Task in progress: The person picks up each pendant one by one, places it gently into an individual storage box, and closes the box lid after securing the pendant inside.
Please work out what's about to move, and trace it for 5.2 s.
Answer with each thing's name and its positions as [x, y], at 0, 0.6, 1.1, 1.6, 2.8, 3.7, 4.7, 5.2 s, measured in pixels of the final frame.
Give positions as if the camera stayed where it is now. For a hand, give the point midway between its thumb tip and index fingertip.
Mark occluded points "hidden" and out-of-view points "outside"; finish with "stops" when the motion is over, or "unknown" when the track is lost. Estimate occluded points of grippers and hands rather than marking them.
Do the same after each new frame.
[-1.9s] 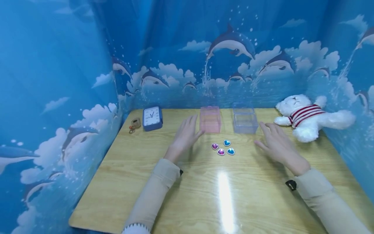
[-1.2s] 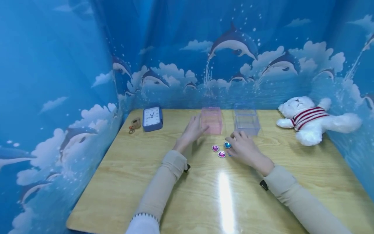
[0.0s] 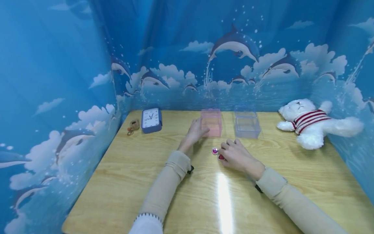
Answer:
pink gem pendant: [221, 157] [221, 145] [218, 133] [216, 126] [208, 122] [205, 127] stops
right hand: [220, 158] [220, 146] [218, 135] [216, 127] [205, 125] [207, 119] [214, 150] [215, 152]

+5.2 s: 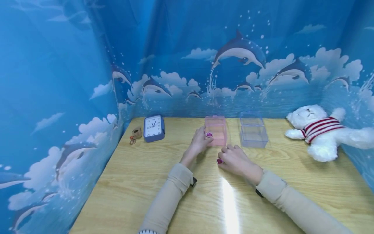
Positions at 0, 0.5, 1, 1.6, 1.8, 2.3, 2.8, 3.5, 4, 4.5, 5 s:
pink gem pendant: [220, 161] [220, 160] [220, 155] [220, 137] [219, 135] [219, 132] [218, 132] [220, 141] stops
right hand: [220, 162] [221, 162] [219, 156] [219, 140] [219, 137] [217, 134] [217, 134] [217, 136] [219, 127] [242, 120] [259, 128]

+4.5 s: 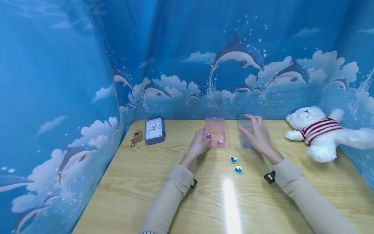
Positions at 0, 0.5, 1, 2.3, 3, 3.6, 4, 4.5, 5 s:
blue gem pendant: [234, 160] [234, 160] [234, 160] [234, 160] [235, 159] [234, 156] [235, 147] [234, 138] [237, 136]
translucent blue storage box: [252, 135] [252, 135] [252, 135] [250, 135] [249, 135] [248, 135] [247, 135] stops
left hand: [208, 133] [207, 133] [207, 132] [238, 157] [235, 161] [235, 158] [237, 148] [236, 139] [238, 136]
right hand: [242, 121] [259, 129] [258, 133] [257, 135] [256, 136] [255, 136] stops

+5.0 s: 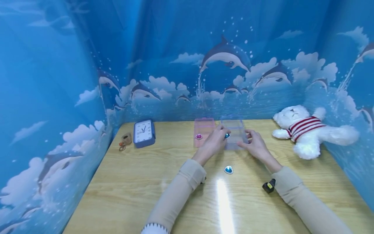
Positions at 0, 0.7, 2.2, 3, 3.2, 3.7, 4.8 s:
blue gem pendant: [228, 170] [228, 170] [228, 170] [228, 170] [229, 169] [229, 171] [233, 145]
left hand: [228, 136] [231, 134] [230, 132] [233, 171] [231, 174] [231, 174] [235, 146]

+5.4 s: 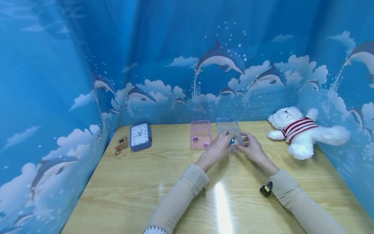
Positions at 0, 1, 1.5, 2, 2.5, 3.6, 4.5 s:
left hand: [234, 142] [236, 139] [236, 139] [229, 132] [222, 122] [222, 119] [223, 127]
right hand: [237, 138] [238, 139] [238, 139] [238, 135] [241, 121] [242, 118] [242, 125]

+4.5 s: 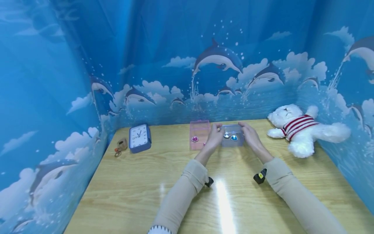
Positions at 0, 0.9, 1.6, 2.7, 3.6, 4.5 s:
left hand: [222, 127] [224, 133] [223, 126] [190, 126] [187, 120] [185, 127]
right hand: [241, 124] [240, 127] [242, 122] [206, 121] [206, 117] [202, 125]

